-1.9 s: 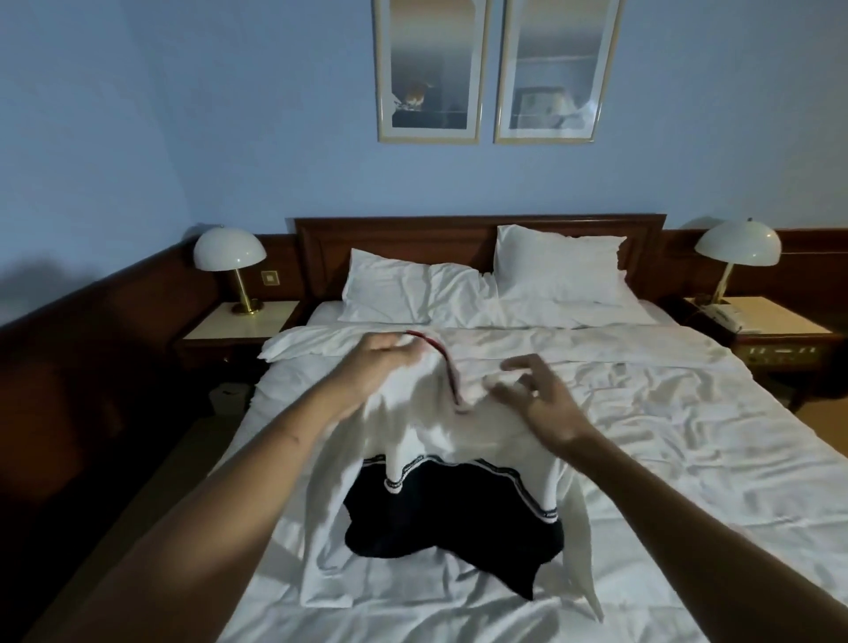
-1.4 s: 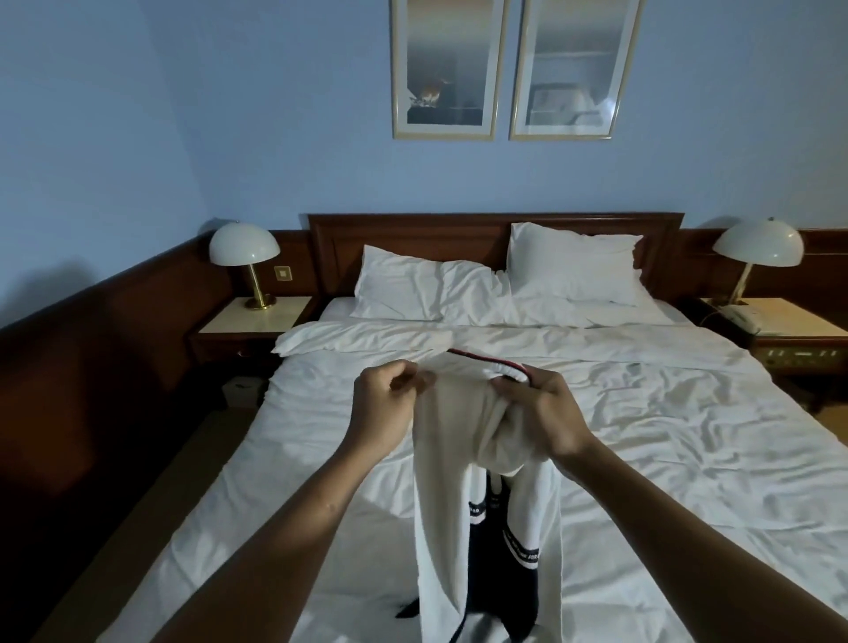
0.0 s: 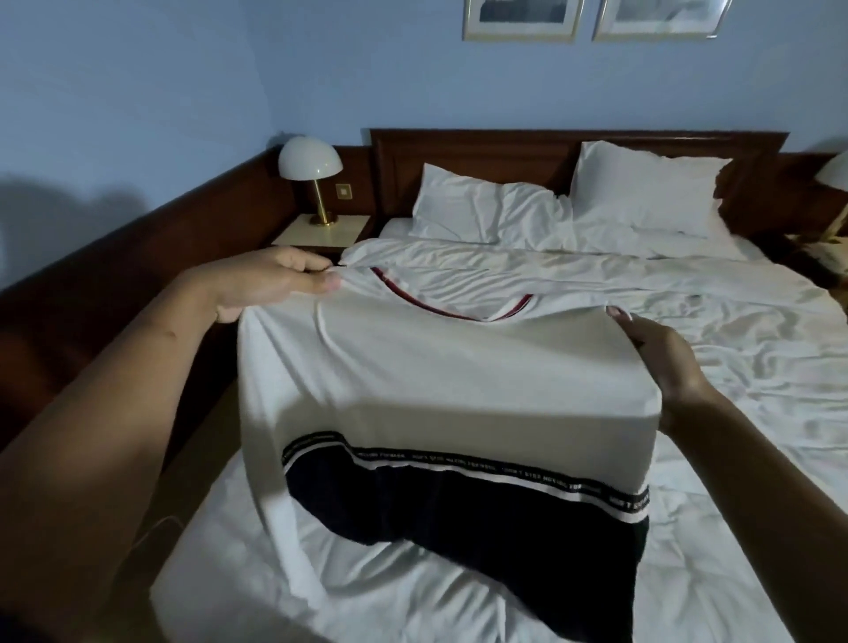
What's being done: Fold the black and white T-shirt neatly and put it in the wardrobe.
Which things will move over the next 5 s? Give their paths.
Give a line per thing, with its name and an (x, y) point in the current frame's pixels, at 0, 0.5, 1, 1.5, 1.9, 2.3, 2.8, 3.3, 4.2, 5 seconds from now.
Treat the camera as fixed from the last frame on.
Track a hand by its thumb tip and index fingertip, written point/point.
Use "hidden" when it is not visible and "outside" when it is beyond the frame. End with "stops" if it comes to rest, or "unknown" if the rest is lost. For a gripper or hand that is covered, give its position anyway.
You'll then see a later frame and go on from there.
black and white long-sleeved T-shirt: (457, 471) (427, 418) (438, 410) (440, 427) (442, 424) (431, 428) (434, 434) (444, 439) (458, 444) (479, 440)
left hand: (342, 280)/(354, 288) (376, 294)/(361, 302) (403, 318)/(392, 324) (411, 348)/(403, 351) (447, 375)/(450, 369) (498, 405)/(501, 392) (501, 408)/(501, 391) (514, 439)/(509, 430) (514, 474)/(509, 453) (605, 499)/(599, 495)
right hand: (601, 313)/(607, 327) (537, 331)/(535, 345) (521, 342)/(522, 353) (508, 372)/(511, 382) (503, 380)/(507, 386) (507, 406)/(514, 411) (528, 453)/(532, 463) (543, 479)/(547, 497) (594, 525)/(592, 543) (673, 588)/(686, 614)

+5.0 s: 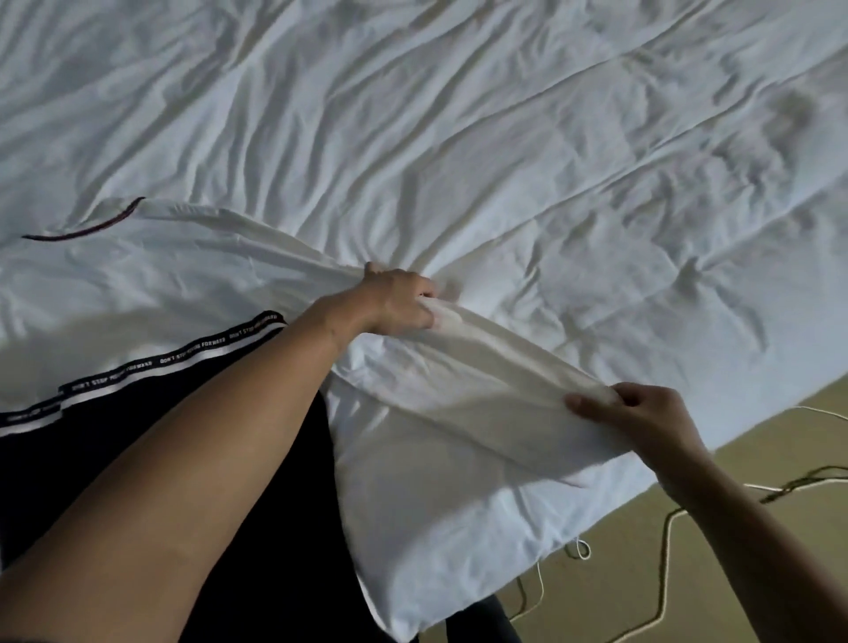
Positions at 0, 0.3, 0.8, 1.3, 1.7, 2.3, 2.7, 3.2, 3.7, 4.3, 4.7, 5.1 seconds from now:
black and white long-sleeved T-shirt: (146, 404) (164, 396) (196, 391) (153, 397) (158, 388) (147, 397) (139, 412) (139, 412) (105, 401) outside outside outside
left hand: (435, 310)/(426, 307) (478, 284)/(466, 289) (502, 325)/(505, 313) (329, 274)/(346, 243) (329, 233)/(325, 243) (313, 224)/(312, 206) (332, 293)/(312, 271) (79, 345)/(76, 327) outside outside outside outside
right hand: (566, 402)/(590, 419) (649, 375)/(640, 391) (635, 382)/(682, 359) (485, 350)/(509, 306) (404, 324)/(430, 273) (400, 328)/(428, 278) (404, 323)/(426, 278) (190, 333)/(206, 284) (5, 344)/(9, 302) (16, 339)/(7, 299) outside outside

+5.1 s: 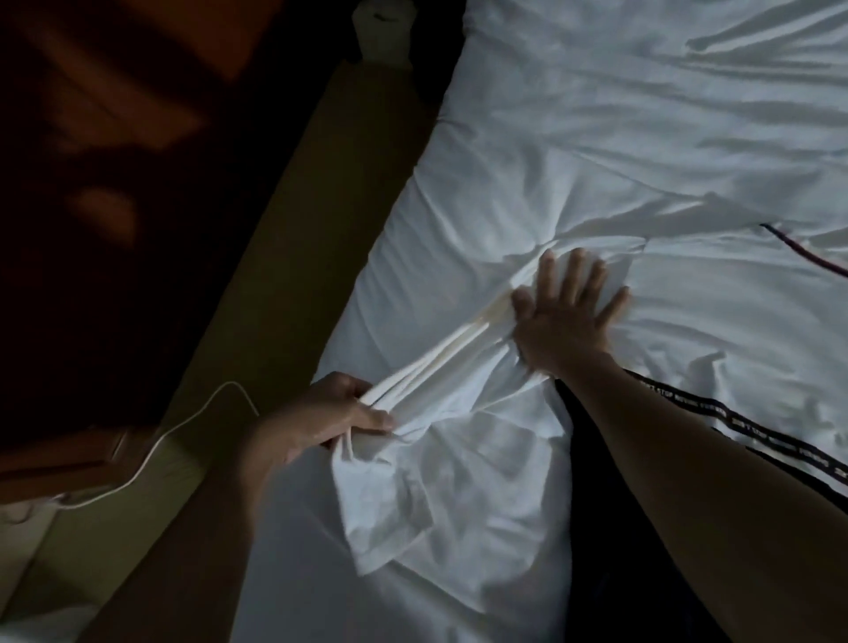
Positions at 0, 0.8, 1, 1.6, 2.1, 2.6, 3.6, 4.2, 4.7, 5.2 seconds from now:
black and white long-sleeved T-shirt: (729, 464) (637, 427) (643, 455) (716, 482) (800, 526) (795, 537) (819, 631) outside (774, 614) (733, 560)
left hand: (400, 426)/(396, 417) (266, 363)/(270, 373) (299, 395)/(295, 365) (360, 443)/(360, 420) (540, 356)/(544, 384) (602, 460)/(598, 468) outside outside outside outside
right hand: (523, 293)/(554, 257) (421, 302)/(415, 303) (434, 334)/(424, 299) (442, 444)/(440, 388) (614, 499)/(645, 446) (637, 557)/(654, 497) outside outside outside outside

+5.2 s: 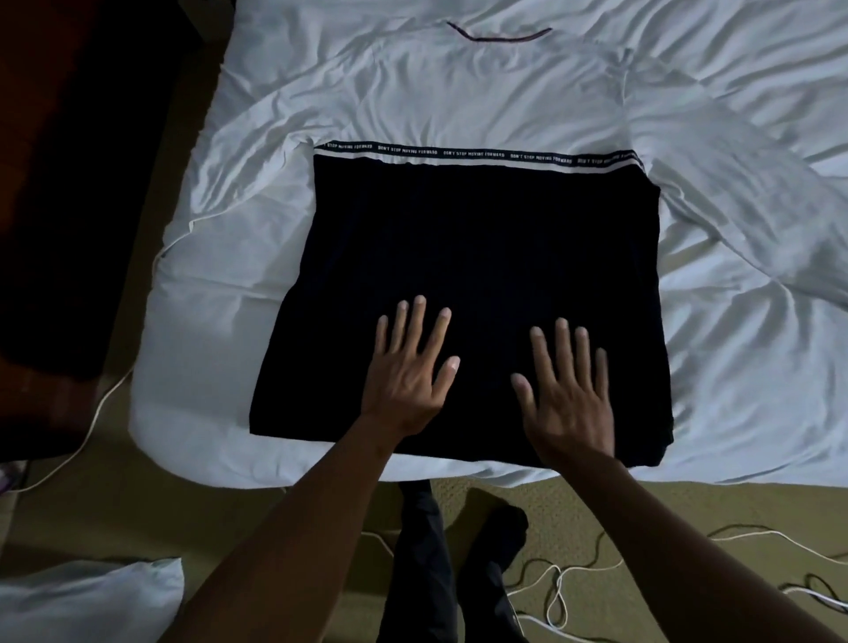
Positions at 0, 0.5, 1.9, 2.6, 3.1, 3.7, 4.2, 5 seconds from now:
black and white long-sleeved T-shirt: (477, 225) (477, 225) (469, 202) (452, 207) (443, 204) (449, 207) (451, 213) (446, 215)
left hand: (450, 360)/(441, 311) (484, 292)/(476, 247) (636, 184)/(624, 184) (524, 175)/(532, 161) (517, 185)/(525, 173) (547, 192)/(532, 187) (549, 327)/(531, 343) (506, 339)/(506, 340)
right hand: (522, 376)/(545, 331) (518, 303)/(540, 265) (654, 61)/(655, 78) (550, 62)/(548, 62) (538, 202)/(546, 208) (590, 371)/(601, 364) (551, 394)/(546, 389) (539, 384)/(568, 340)

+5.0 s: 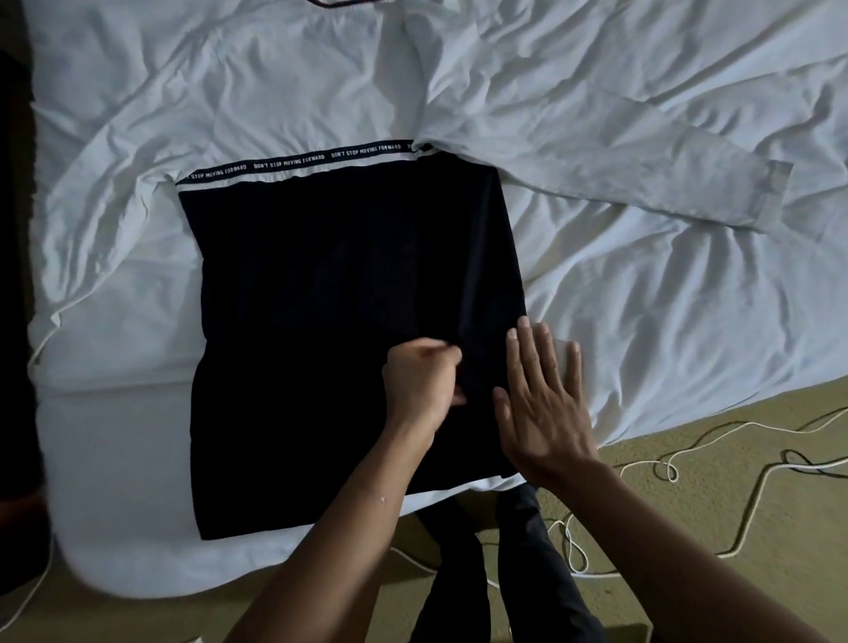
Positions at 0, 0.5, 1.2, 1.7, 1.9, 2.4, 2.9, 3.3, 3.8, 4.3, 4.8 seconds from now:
black and white long-sleeved T-shirt: (351, 232) (348, 228) (346, 222) (342, 217) (344, 210) (360, 183) (363, 176) (356, 204) (349, 216) (344, 229) (345, 221)
left hand: (455, 352)/(456, 351) (462, 238)/(450, 234) (460, 261)/(458, 219) (464, 178)/(469, 196) (486, 139)/(480, 164) (448, 103)/(460, 105) (407, 119)/(416, 98) (395, 119)/(400, 123) (432, 292)/(435, 313) (416, 337)/(412, 357) (410, 228)/(393, 215)
right hand: (503, 389)/(520, 332) (465, 347)/(494, 296) (465, 349)/(491, 299) (508, 279)/(506, 257) (585, 174)/(583, 153) (588, 140)/(605, 149) (500, 237)/(472, 218) (468, 304)/(465, 311) (471, 316)/(469, 312) (489, 352)/(499, 365) (488, 268)/(501, 242)

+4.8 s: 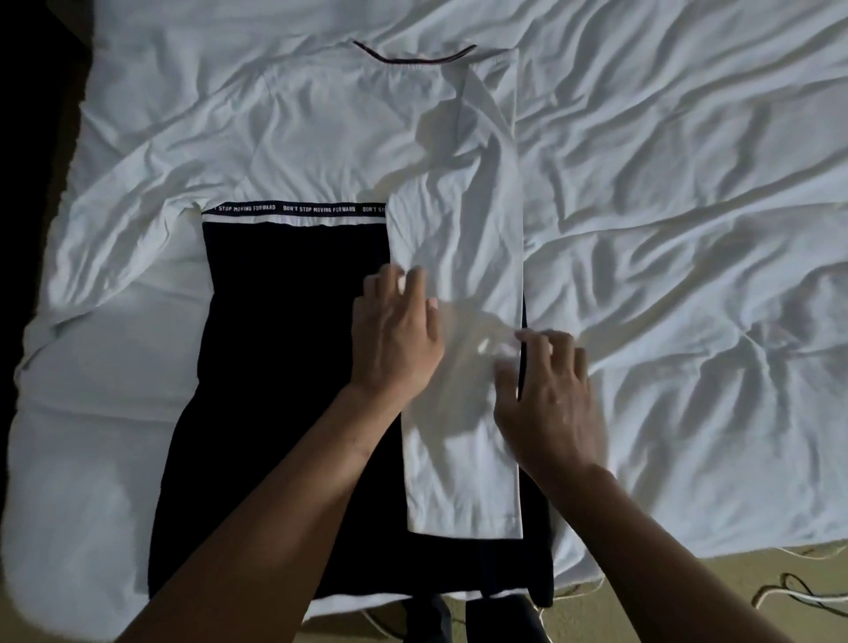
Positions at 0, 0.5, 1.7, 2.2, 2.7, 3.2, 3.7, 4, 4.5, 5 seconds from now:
black and white long-sleeved T-shirt: (364, 285) (365, 260) (368, 251) (368, 251) (343, 234) (334, 216) (304, 201) (346, 217) (369, 259) (362, 292)
left hand: (429, 304)/(415, 285) (428, 246)/(412, 203) (425, 247)/(409, 208) (373, 248)/(360, 213) (232, 220)/(207, 228) (226, 220)/(229, 234) (218, 191)/(218, 214) (315, 200)/(308, 219) (318, 332)/(311, 310) (293, 435)/(280, 427)
right hand: (503, 361)/(522, 336) (487, 164)/(502, 148) (458, 258)/(479, 213) (459, 259)/(482, 219) (262, 195)/(280, 153) (245, 109)/(239, 81) (241, 43)/(250, 57) (314, 15)/(330, 32) (327, 227)/(353, 239) (332, 294)/(346, 315)

